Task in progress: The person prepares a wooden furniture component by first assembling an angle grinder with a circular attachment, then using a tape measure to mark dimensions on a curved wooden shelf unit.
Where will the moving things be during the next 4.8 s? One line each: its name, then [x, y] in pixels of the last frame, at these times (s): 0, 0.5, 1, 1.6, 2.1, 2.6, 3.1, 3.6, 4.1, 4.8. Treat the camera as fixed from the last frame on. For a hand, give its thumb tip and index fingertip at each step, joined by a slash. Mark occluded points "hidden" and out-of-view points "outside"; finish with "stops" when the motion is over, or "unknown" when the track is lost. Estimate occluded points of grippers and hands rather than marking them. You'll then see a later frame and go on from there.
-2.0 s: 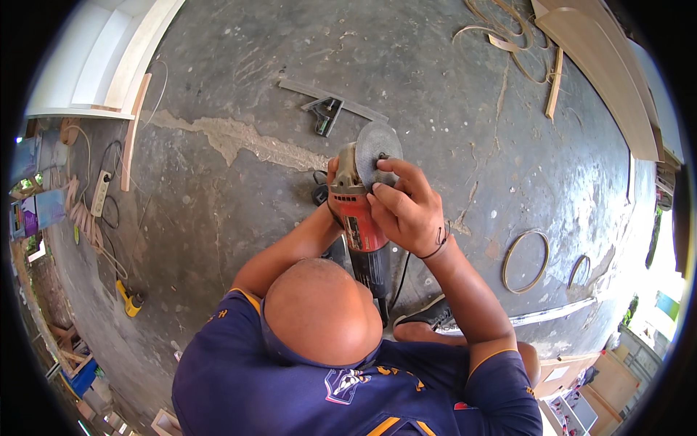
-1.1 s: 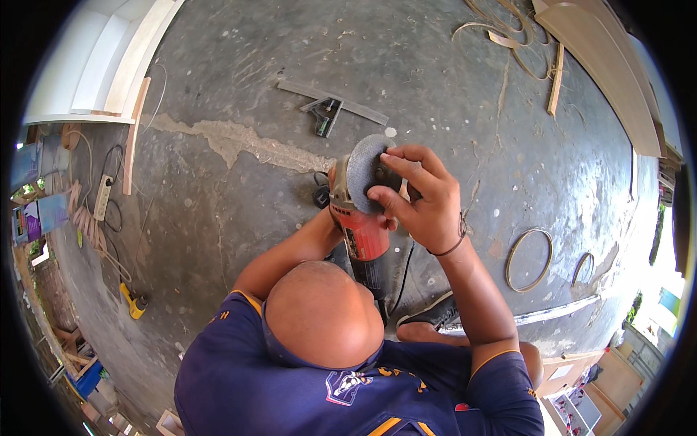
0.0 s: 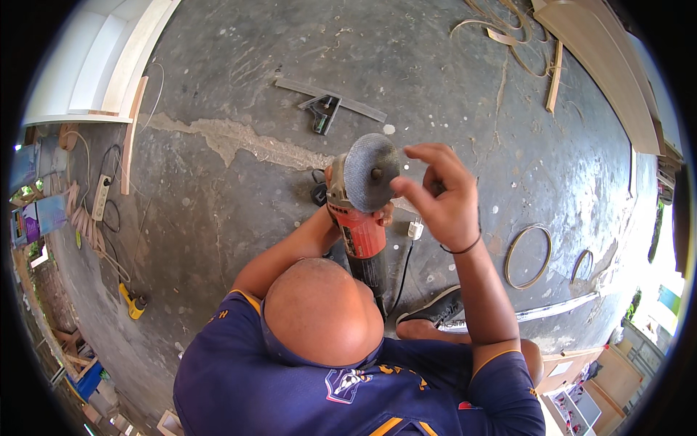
gray abrasive disc: [371, 172] [360, 174] [367, 172] [374, 173] [376, 172] [378, 172] [376, 172] [377, 172] [387, 174] [386, 173]
round metal lock nut: hidden [466, 153] [442, 162] [426, 161] [424, 166] [407, 170] [386, 173] [386, 172] [392, 174] [392, 174]
left hand: [327, 163]/[388, 168] [353, 169]/[377, 184] [329, 165]/[389, 167] [329, 163]/[393, 162] [329, 165]/[389, 166] [335, 165]/[393, 163] [327, 160]/[393, 159] [332, 158]/[394, 164] [337, 158]/[397, 169] [337, 159]/[394, 172]
right hand: [404, 181]/[413, 153] [461, 159]/[457, 129] [436, 165]/[424, 136] [434, 177]/[420, 139] [425, 179]/[422, 154] [404, 187]/[417, 165] [391, 191]/[391, 175] [386, 187]/[395, 167] [398, 190]/[405, 163] [411, 203]/[409, 181]

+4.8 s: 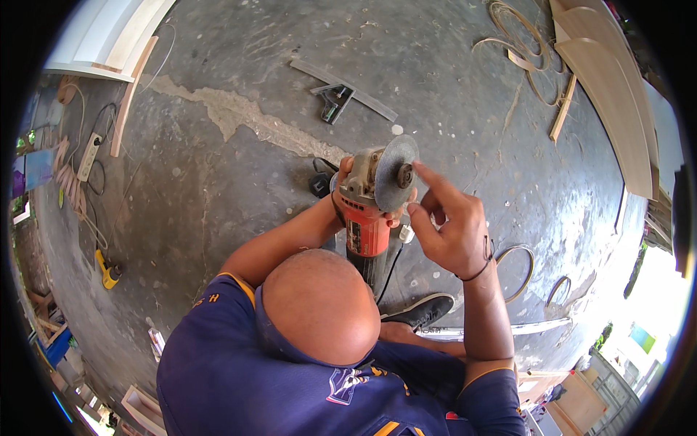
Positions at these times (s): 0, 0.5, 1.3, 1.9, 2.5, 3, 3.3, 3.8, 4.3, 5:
red and black angle grinder: [367, 231] [366, 231] [371, 230] [374, 232] [378, 235] [369, 230] [368, 231] [370, 231] [375, 229] [389, 237]
gray abrasive disc: [395, 173] [394, 173] [413, 183] [422, 180] [430, 186] [400, 172] [397, 173] [410, 177] [416, 187] [442, 183]
round metal lock nut: [405, 175] [406, 175] [423, 175] [425, 178] [414, 174] [405, 171] [405, 170] [416, 174] [424, 174] hidden
left hand: [348, 151]/[404, 174] [346, 152]/[403, 173] [361, 155]/[413, 175] [372, 156]/[419, 176] [384, 164]/[423, 181] [350, 155]/[403, 169] [346, 157]/[401, 175] [356, 157]/[409, 174] [367, 157]/[412, 175] [402, 168]/[430, 183]
right hand: [420, 207]/[421, 185] [414, 204]/[419, 186] [421, 193]/[428, 170] [435, 207]/[447, 159] [420, 218]/[444, 148] [408, 198]/[422, 147] [409, 186]/[412, 165] [418, 188]/[426, 171] [427, 174]/[433, 180] [431, 219]/[457, 146]

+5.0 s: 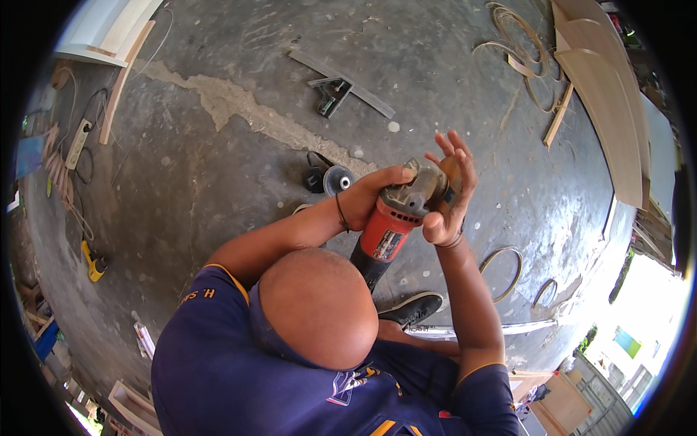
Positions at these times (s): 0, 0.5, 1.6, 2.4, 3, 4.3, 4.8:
red and black angle grinder: [386, 234] [387, 242] [370, 268] [368, 261] [385, 265] [371, 253] [371, 252]
gray abrasive disc: [444, 183] [455, 192] [440, 226] [433, 226] [428, 233] [414, 217] [433, 216]
left hand: [403, 165]/[429, 182] [406, 176]/[429, 200] [375, 192]/[409, 204] [372, 179]/[404, 206] [379, 186]/[413, 244] [367, 183]/[406, 222] [365, 178]/[403, 222]
right hand: [432, 218]/[460, 147] [437, 199]/[447, 160] [413, 242]/[435, 200] [415, 234]/[435, 187] [435, 195]/[430, 200] [439, 181]/[422, 187] [431, 218]/[434, 185]

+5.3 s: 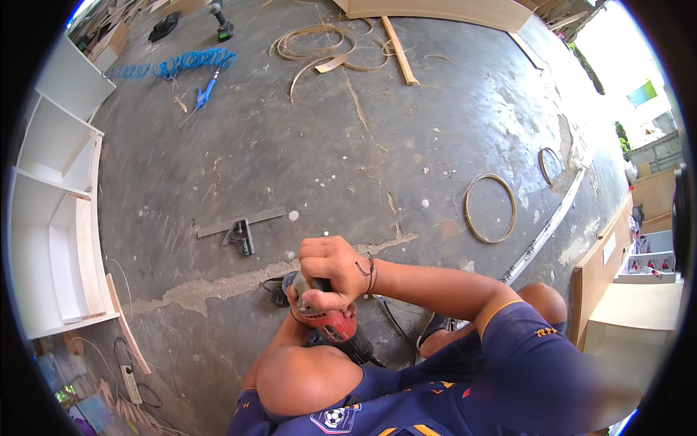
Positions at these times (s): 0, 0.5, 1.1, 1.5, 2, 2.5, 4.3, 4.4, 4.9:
red and black angle grinder: [335, 325] [330, 325] [332, 324] [332, 325] [331, 322] [309, 304] [244, 297] [247, 299] [251, 299]
gray abrasive disc: [321, 286] [317, 277] [322, 268] [323, 265] [322, 265] [295, 255] [224, 274] [223, 279] [232, 279]
left hand: [284, 284]/[339, 285] [288, 281]/[342, 295] [296, 279]/[344, 290] [292, 281]/[344, 293] [288, 280]/[341, 290] [259, 274]/[311, 270] [245, 304]/[233, 290] [247, 308]/[236, 298] [270, 288]/[245, 269]
right hand: [310, 296]/[322, 279] [317, 283]/[328, 269] [320, 274]/[332, 264] [320, 274]/[331, 263] [316, 272]/[326, 261] [297, 231]/[298, 213] [336, 276]/[334, 262] [375, 247]/[373, 240] [476, 237]/[478, 230]

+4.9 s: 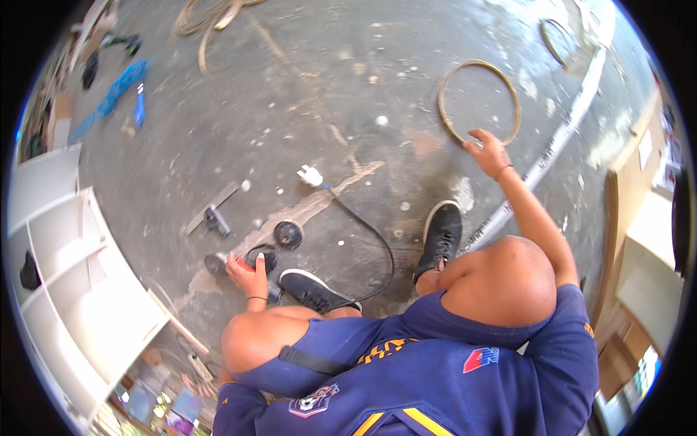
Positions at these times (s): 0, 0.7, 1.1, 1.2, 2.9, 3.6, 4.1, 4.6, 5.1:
black round backing pad: [288, 234] [276, 244] [304, 317] [306, 352] [597, 287] hidden [671, 189] [660, 173] hidden
left hand: [260, 261]/[232, 255] [287, 252]/[277, 225] [337, 326]/[299, 309] [340, 368]/[316, 361] [627, 256]/[614, 246] unknown
right hand: [464, 143]/[468, 132] [486, 202]/[505, 194] [490, 306]/[493, 299] [487, 334]/[487, 328] [616, 129]/[614, 129] [600, 130]/[602, 131] [595, 118]/[595, 122] [622, 95]/[617, 90] unknown

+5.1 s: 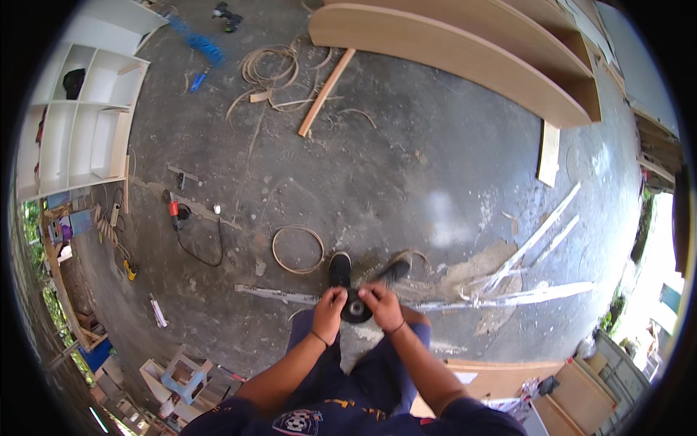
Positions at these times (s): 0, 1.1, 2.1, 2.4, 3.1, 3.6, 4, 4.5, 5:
black round backing pad: [355, 307] [302, 203] [114, 145] [68, 123] hidden hidden hidden hidden hidden
black tape measure: [184, 211] [184, 211] [184, 211] [184, 211] [190, 209] [143, 195] [180, 198] [273, 206] [443, 194]
left hand: [343, 293]/[345, 292] [254, 267]/[262, 265] [193, 231]/[196, 228] [205, 184]/[209, 185] [194, 199]/[196, 208] [140, 188]/[149, 204] [170, 203]/[190, 202] [254, 208]/[268, 198] [395, 96]/[393, 88]
right hand: [360, 292]/[358, 288] [307, 202]/[313, 197] [111, 141]/[112, 140] [67, 123]/[67, 117] [118, 137]/[118, 136] [154, 208]/[155, 189] [178, 203]/[187, 195] [260, 218]/[271, 200] [430, 200]/[427, 207]

